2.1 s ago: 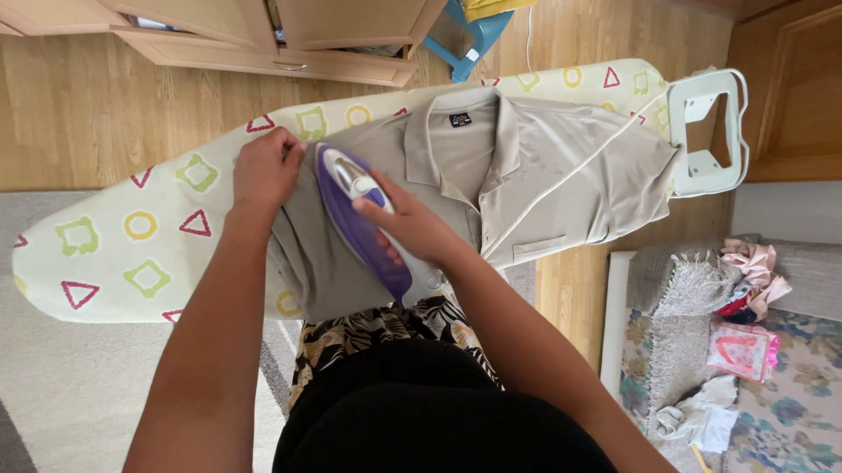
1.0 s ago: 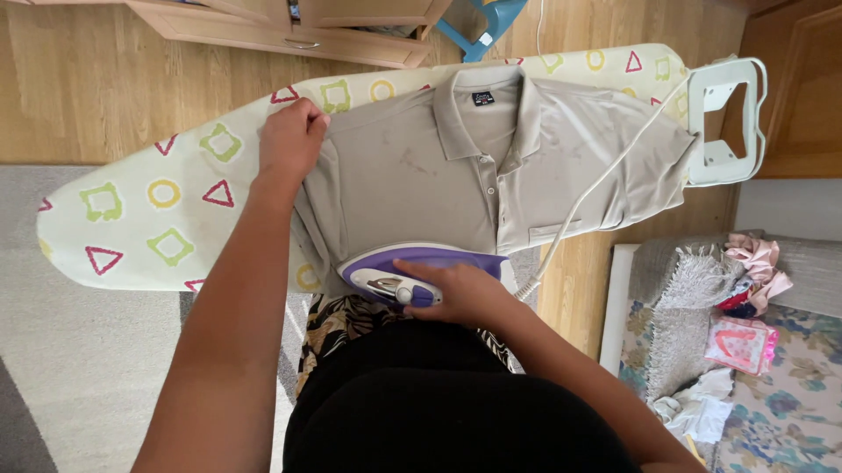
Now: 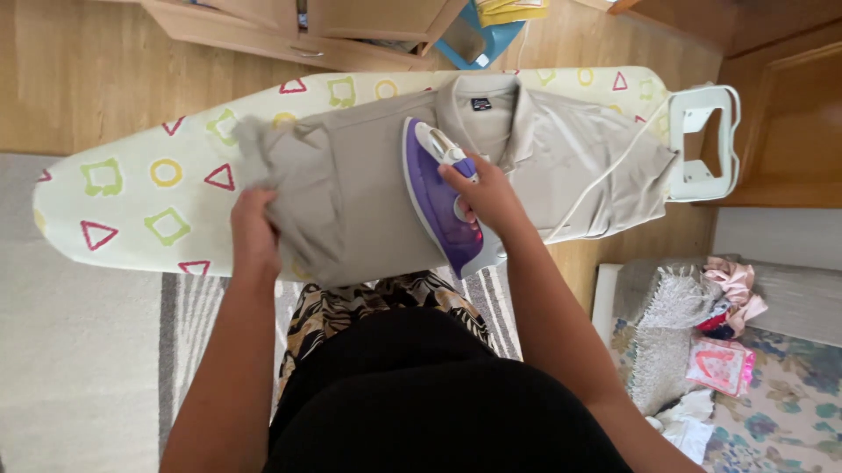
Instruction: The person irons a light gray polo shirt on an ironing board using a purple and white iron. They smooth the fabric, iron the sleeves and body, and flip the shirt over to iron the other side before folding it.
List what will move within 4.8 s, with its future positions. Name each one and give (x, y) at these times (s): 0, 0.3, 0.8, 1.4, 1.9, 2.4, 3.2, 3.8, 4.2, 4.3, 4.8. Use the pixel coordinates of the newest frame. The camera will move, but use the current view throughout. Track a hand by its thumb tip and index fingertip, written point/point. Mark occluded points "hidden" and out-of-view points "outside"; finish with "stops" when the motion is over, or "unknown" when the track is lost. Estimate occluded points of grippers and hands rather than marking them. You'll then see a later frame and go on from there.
purple and white iron: (445, 194) (448, 199) (444, 197) (413, 209) (364, 182) (284, 245) (215, 228) (282, 232) (339, 161) (317, 174) (277, 208)
light gray polo shirt: (476, 177) (473, 183) (468, 187) (475, 191) (457, 189) (453, 193) (445, 192) (467, 194) (463, 187) (464, 192) (469, 188)
left hand: (273, 191)/(270, 181) (258, 187)/(262, 175) (180, 226)/(171, 232) (262, 274)/(239, 272) (251, 317)/(240, 314) (265, 320)/(266, 336) (258, 325)/(262, 348) (230, 285)/(220, 286) (207, 262)/(222, 268) (205, 263)/(224, 265) (201, 273)/(188, 288)
right hand: (443, 170)/(454, 157) (440, 176)/(451, 159) (442, 171)/(449, 171) (407, 202)/(402, 171) (355, 178)/(338, 147) (292, 269)/(257, 238) (208, 257)/(182, 220) (274, 260)/(253, 219) (323, 160)/(313, 129) (299, 175)/(282, 141) (252, 216)/(247, 166)

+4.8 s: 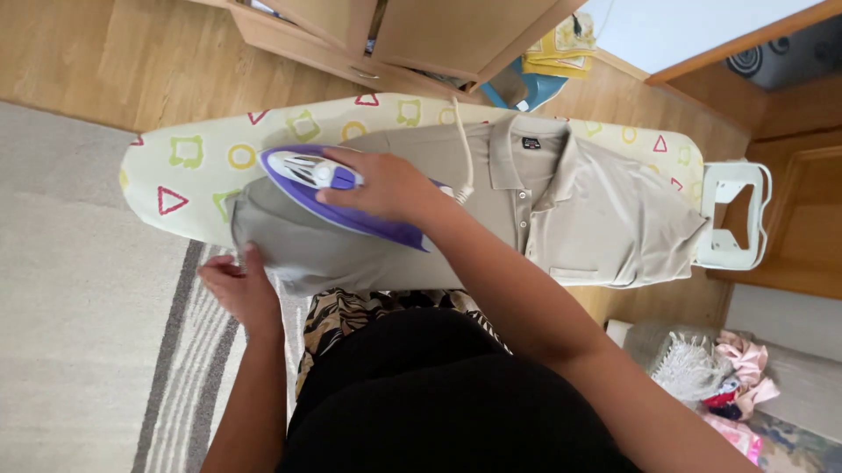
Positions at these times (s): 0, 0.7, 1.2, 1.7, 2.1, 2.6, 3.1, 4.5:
purple and white iron: (342, 194) (483, 207) (469, 181) (662, 152) (820, 185) (728, 210) (673, 173) (801, 217)
light gray polo shirt: (507, 213) (509, 221) (509, 221) (509, 221) (509, 221) (510, 218) (489, 219) (501, 222)
left hand: (248, 246)/(233, 258) (390, 205)/(382, 166) (392, 205)/(384, 166) (403, 200)/(396, 164) (562, 162)/(551, 163) (575, 156)/(565, 131) (545, 165)/(544, 129) (559, 146)/(544, 137)
right hand: (321, 196)/(322, 152) (479, 184)/(491, 174) (458, 148)/(463, 134) (667, 140)/(669, 106) (795, 189)/(807, 153) (720, 209)/(705, 186) (663, 166)/(653, 144) (803, 204)/(801, 188)

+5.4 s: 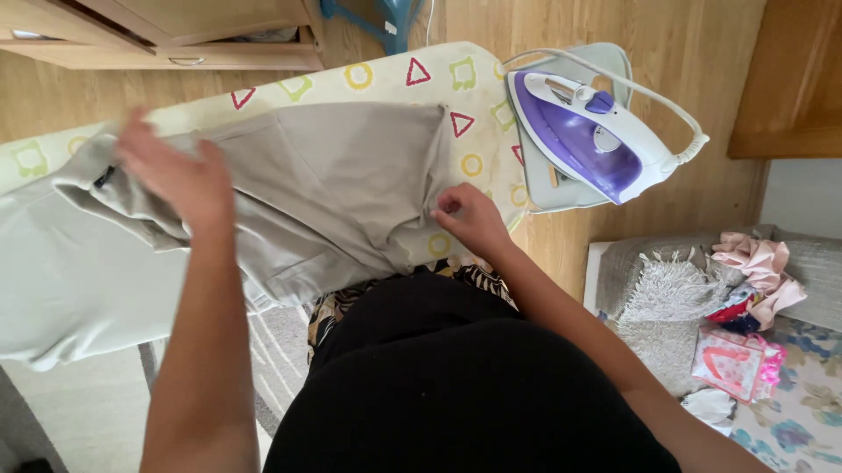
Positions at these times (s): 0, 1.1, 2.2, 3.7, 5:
purple and white iron: (591, 135) (591, 135) (591, 135) (591, 135) (376, 128)
light gray polo shirt: (243, 236) (218, 233) (252, 218) (235, 225) (203, 237)
left hand: (208, 151)/(157, 118) (317, 134)/(315, 126) (281, 105)/(285, 111) (286, 100)/(279, 103) (280, 104)/(279, 114)
right hand: (434, 212)/(444, 206) (404, 134)/(403, 117) (467, 68)/(458, 62) (536, 143)/(539, 141) (354, 129)/(354, 94)

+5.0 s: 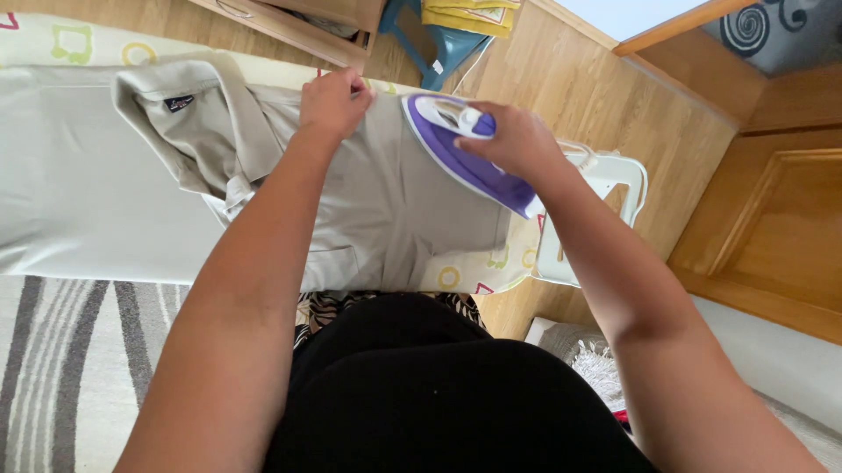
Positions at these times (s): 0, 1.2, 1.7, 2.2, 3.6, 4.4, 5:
purple and white iron: (474, 151) (456, 146) (482, 227) (427, 187) (600, 227) (589, 233) (589, 233)
light gray polo shirt: (230, 184) (238, 186) (230, 204) (232, 194) (298, 203) (244, 208) (209, 248)
left hand: (370, 92)/(362, 100) (363, 89)/(360, 97) (255, 81)/(222, 69) (228, 113)/(221, 107) (272, 196)/(241, 164) (92, 273)/(54, 265) (5, 324)/outside
right hand: (460, 145)/(464, 115) (446, 155)/(441, 111) (472, 257)/(458, 211) (399, 187)/(402, 147) (610, 213)/(621, 205) (383, 318)/(395, 292) (390, 351)/(403, 349)

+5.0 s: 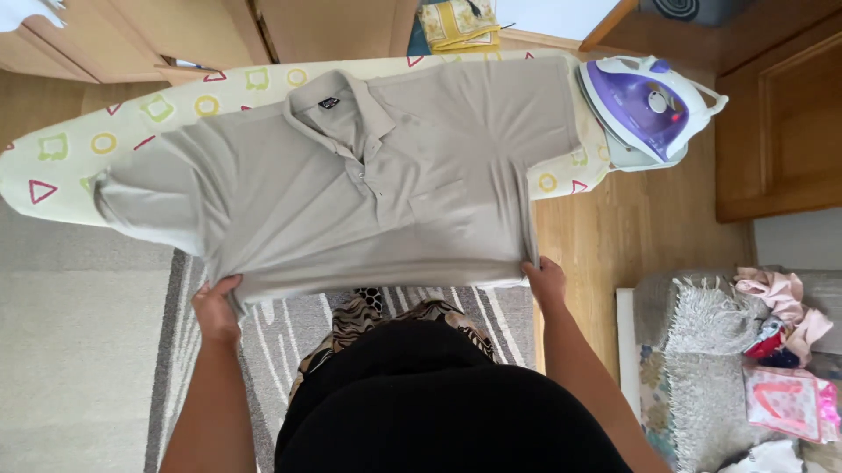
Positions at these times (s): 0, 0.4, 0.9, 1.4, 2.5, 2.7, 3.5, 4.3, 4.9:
light gray polo shirt: (368, 191) (381, 243) (396, 301) (391, 366) outside outside outside (614, 269) outside
left hand: (245, 275)/(234, 271) (307, 368)/(291, 372) (326, 468)/(309, 446) outside outside outside (446, 469)/(460, 463) unknown
right hand: (520, 268)/(528, 269) (541, 341)/(541, 337) (570, 414)/(568, 410) outside/(520, 471) outside outside outside unknown

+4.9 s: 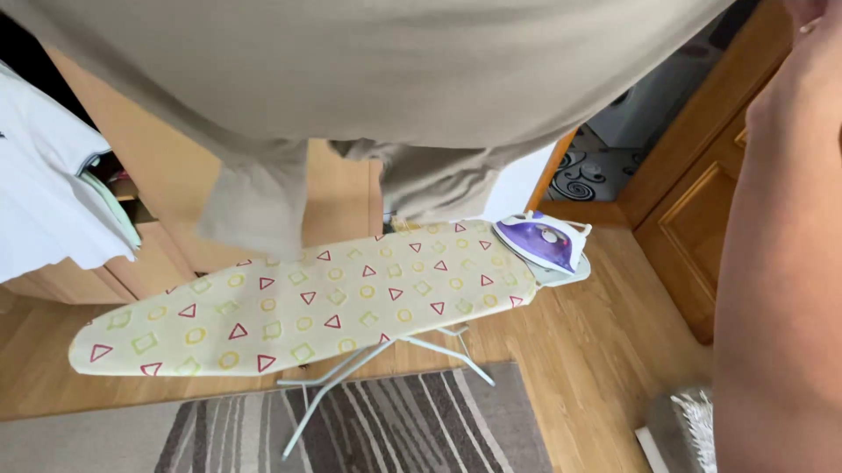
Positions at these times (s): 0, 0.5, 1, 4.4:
light gray polo shirt: (388, 92) (343, 118) (347, 131) (373, 273)
right hand: (810, 5)/(827, 9) (575, 65)/(562, 69) (520, 54)/(512, 60) (548, 182)/(547, 183)

